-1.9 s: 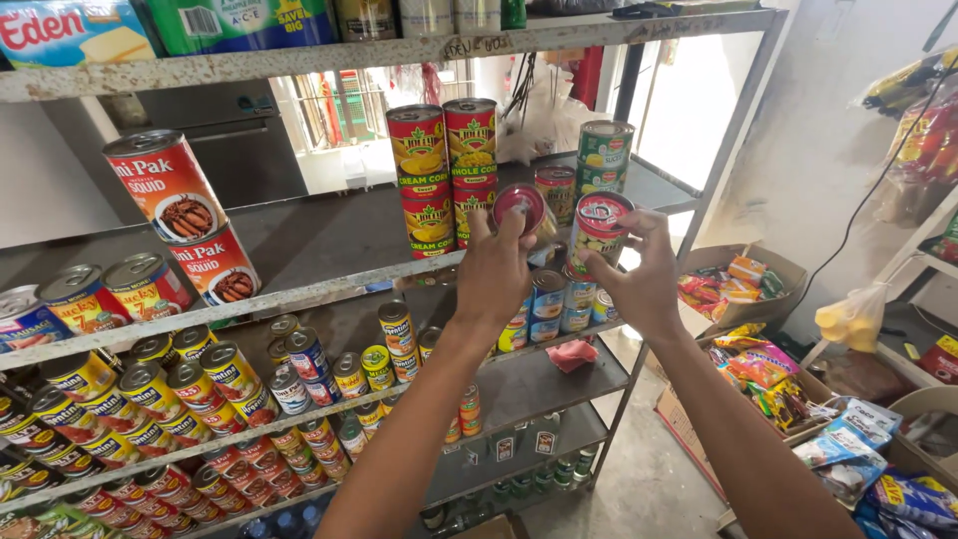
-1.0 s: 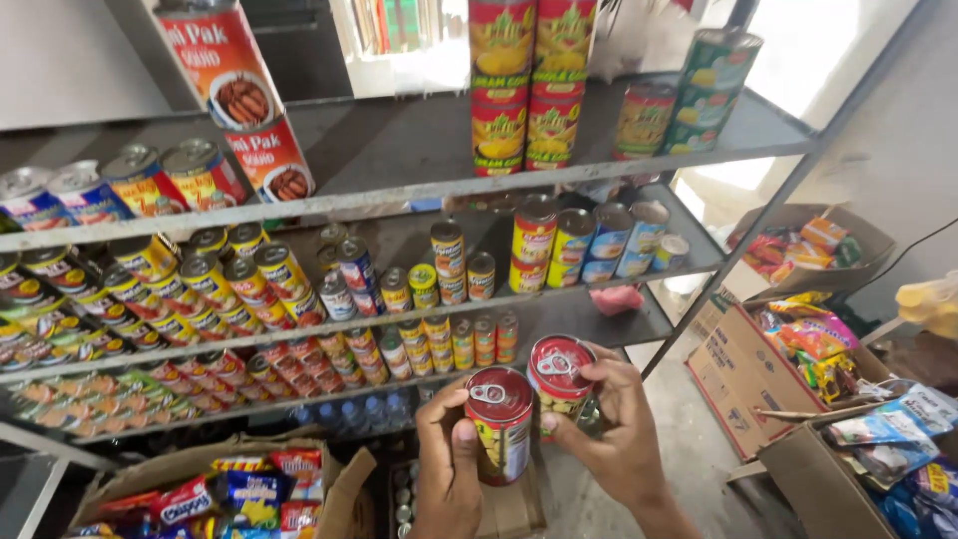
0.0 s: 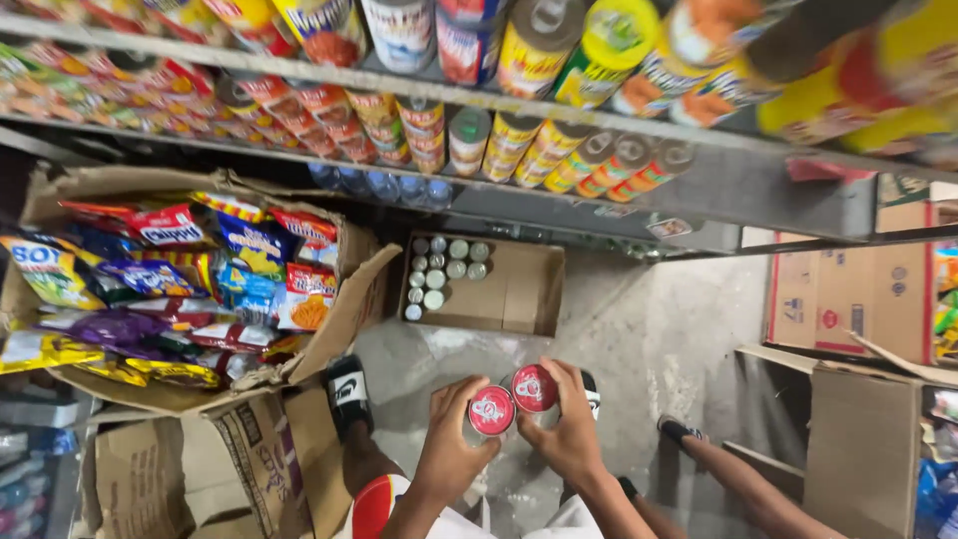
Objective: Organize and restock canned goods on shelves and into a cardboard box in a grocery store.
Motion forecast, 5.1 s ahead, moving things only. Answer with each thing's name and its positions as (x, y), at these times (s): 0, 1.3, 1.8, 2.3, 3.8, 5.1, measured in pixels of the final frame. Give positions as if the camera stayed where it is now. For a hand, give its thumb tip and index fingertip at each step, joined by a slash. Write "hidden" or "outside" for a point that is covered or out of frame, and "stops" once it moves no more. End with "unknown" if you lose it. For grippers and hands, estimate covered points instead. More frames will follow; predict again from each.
short can with red pull-tab lid: (489, 410) (469, 301) (468, 271) (468, 261) (465, 260) hidden
short can with red pull-tab lid: (533, 389) (495, 293) (492, 278) (487, 271) (483, 262) hidden
left hand: (496, 444)/(486, 384) (474, 312)/(465, 288) (466, 276)/(471, 261) (464, 267)/(470, 253) (483, 320)/(468, 300) (526, 289)/(496, 249)
right hand: (523, 420)/(542, 362) (490, 303)/(499, 282) (489, 290)/(499, 269) (485, 279)/(491, 260) (495, 300)/(509, 282) (571, 287)/(612, 251)

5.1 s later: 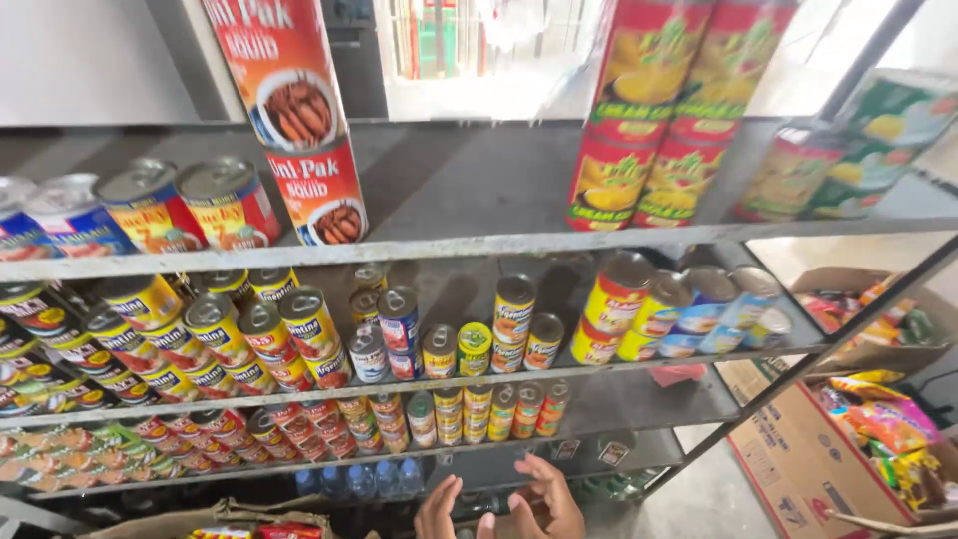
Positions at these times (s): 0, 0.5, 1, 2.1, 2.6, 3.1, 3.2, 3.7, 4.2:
short can with red pull-tab lid: (789, 172) (789, 172) (789, 172) (789, 172) (790, 165) (812, 163) (821, 166) (911, 197) outside
Jolly cream corn can: (647, 63) (647, 63) (647, 63) (647, 63) (647, 63) (647, 63) (647, 63) (650, 51) (680, 7)
left hand: (487, 512)/(456, 485) (583, 446)/(548, 395) (792, 427)/(777, 347) (883, 203)/(897, 120) (847, 221)/(852, 151) (737, 95)/outside (706, 78)/outside (682, 83)/(683, 1) (723, 66)/outside
right hand: (516, 498)/(534, 461) (608, 431)/(630, 378) (785, 399)/(817, 343) (868, 130)/(926, 72) (797, 147)/(840, 112) (784, 184)/(839, 175) (792, 188)/(854, 183) (897, 216)/outside outside

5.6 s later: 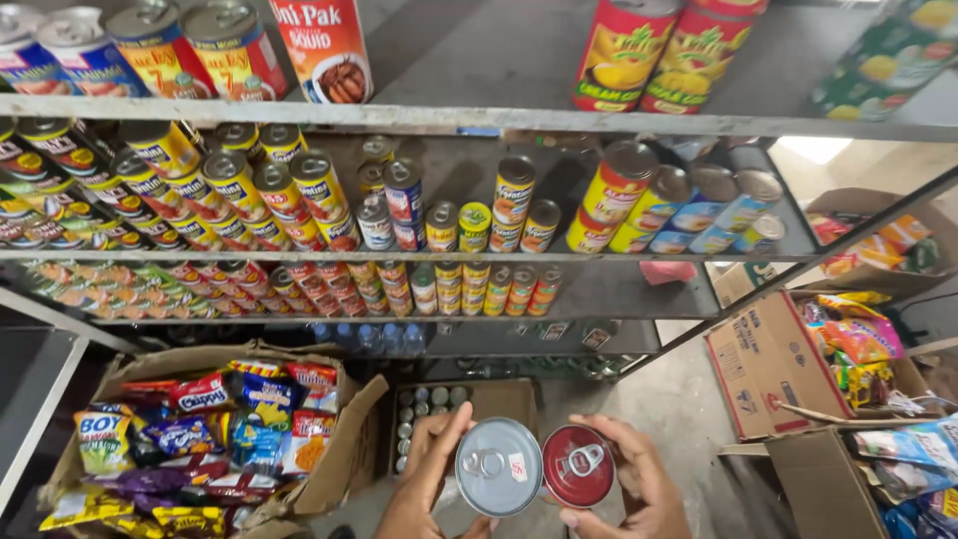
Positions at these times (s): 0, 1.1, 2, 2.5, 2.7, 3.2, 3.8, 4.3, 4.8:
short can with red pull-tab lid: (576, 466) (460, 388) (448, 400) stops
Jolly cream corn can: (497, 467) (447, 429) (442, 412) (443, 405) (444, 404) (443, 403) (430, 455) stops
left hand: (493, 514)/(466, 407) (454, 446)/(437, 410) (447, 426)/(437, 400) (446, 421)/(439, 393) (447, 418)/(439, 393) (446, 421)/(436, 395) (437, 414)/(429, 401) (430, 462)/(423, 445) (437, 453)/(425, 436)
right hand: (569, 511)/(600, 418) (471, 437)/(475, 398) (461, 423)/(462, 401) (461, 413)/(462, 394) (459, 413)/(465, 395) (469, 404)/(472, 393) (475, 407)/(474, 399) (474, 432)/(477, 421) (461, 433)/(464, 421)

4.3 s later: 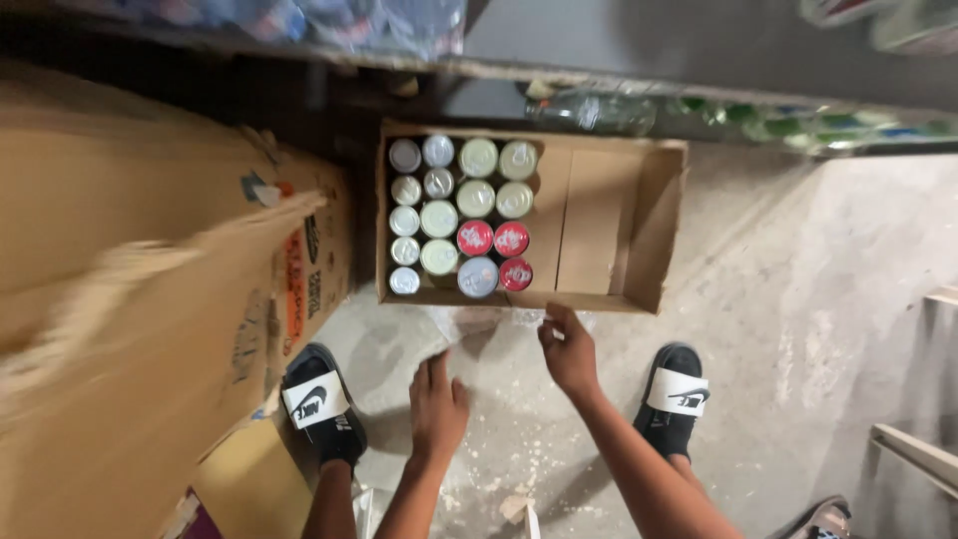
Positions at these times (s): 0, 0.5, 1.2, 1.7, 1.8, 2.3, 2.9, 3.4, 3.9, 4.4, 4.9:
left hand: (456, 380)/(444, 348) (485, 415)/(456, 367) (450, 524)/(371, 430) unknown
right hand: (544, 326)/(551, 306) (549, 365)/(555, 332) outside/(699, 451) unknown

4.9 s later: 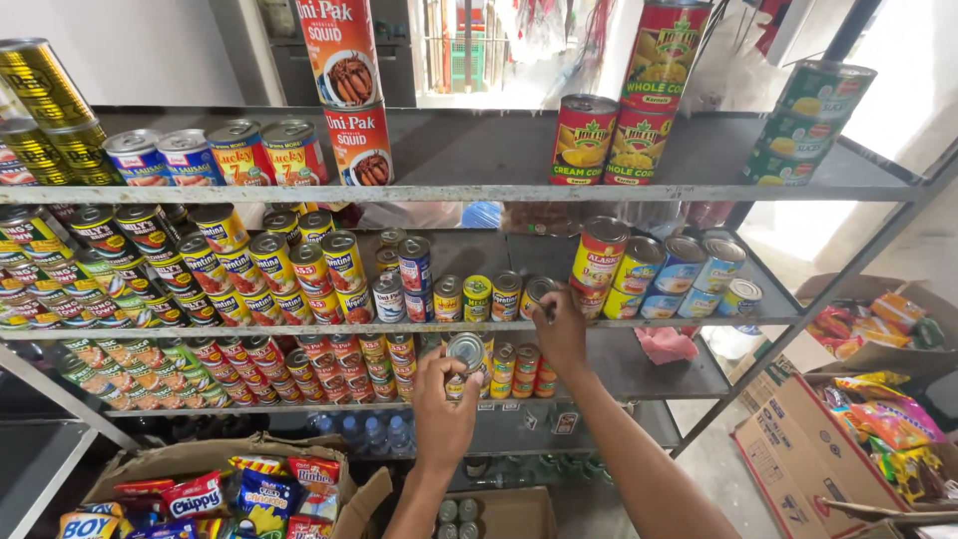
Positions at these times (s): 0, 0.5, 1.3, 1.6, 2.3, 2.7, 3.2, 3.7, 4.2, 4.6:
small yellow-orange can: (464, 356) (466, 432) (425, 538) outside (433, 538) (428, 527) stops
small yellow-orange can: (537, 299) (532, 427) (447, 526) (447, 537) outside outside (443, 535) (441, 530) (447, 522) (463, 514)
left hand: (476, 378)/(459, 371) (474, 461)/(450, 445) outside/(424, 530) outside outside/(432, 529) outside/(424, 520) outside/(432, 524) outside/(432, 526) outside/(428, 526) outside/(430, 537)
right hand: (532, 309)/(546, 302) (544, 443)/(564, 436) outside/(456, 531) outside/(457, 538) outside outside outside/(456, 533) outside/(455, 531) outside/(464, 525) (475, 535)/(479, 516)

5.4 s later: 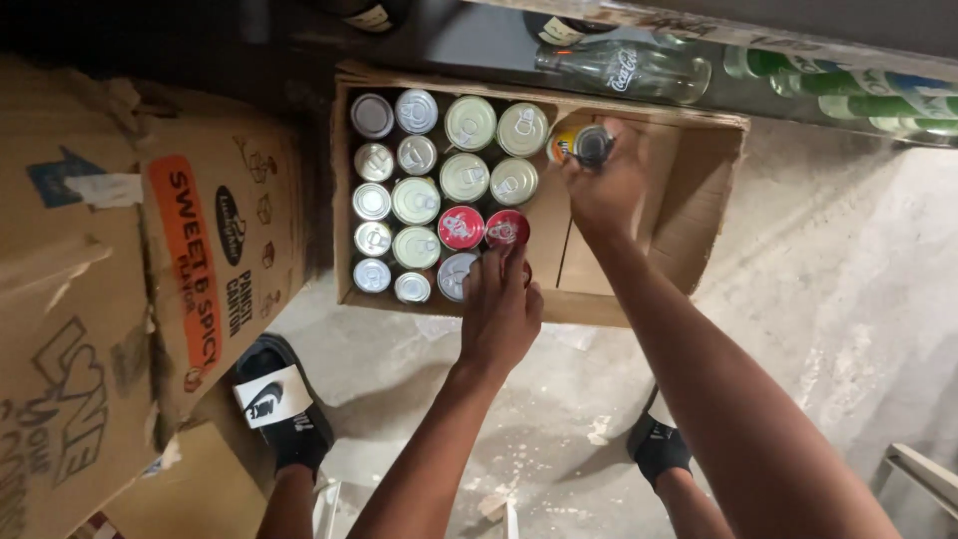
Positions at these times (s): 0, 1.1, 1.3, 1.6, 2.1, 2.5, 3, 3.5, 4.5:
left hand: (532, 288)/(520, 245) (595, 454)/(524, 341) outside/(468, 461) unknown
right hand: (571, 159)/(601, 124) (664, 453)/(800, 338) outside/(954, 463) (815, 375)/(736, 356) unknown

